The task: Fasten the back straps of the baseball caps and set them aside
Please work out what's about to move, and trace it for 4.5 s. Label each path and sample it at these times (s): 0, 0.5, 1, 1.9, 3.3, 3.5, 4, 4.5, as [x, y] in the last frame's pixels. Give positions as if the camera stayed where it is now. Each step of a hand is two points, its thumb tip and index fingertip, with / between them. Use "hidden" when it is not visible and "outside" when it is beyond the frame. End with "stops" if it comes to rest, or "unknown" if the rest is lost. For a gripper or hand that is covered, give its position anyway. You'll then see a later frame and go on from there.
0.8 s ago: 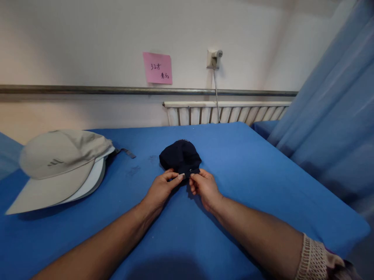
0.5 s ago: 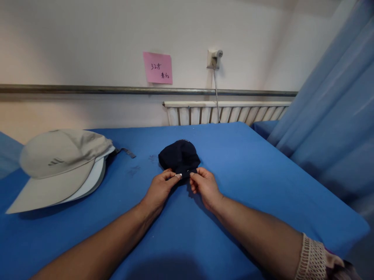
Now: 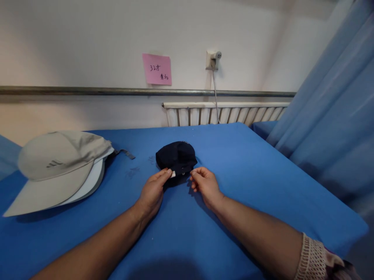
left hand: [174, 171]/[177, 173] [178, 175]/[179, 181] [173, 173]/[174, 173] [182, 184]/[185, 175] [180, 185]/[184, 172] [180, 183]/[184, 176] [178, 180]/[182, 178] [179, 185]/[181, 174]
right hand: [191, 172]/[192, 175] [185, 178]/[190, 176] [187, 174]/[193, 172] [192, 169]/[196, 169] [188, 175]/[188, 177] [188, 175]/[187, 177] [183, 183]/[183, 178] [189, 181]/[185, 184]

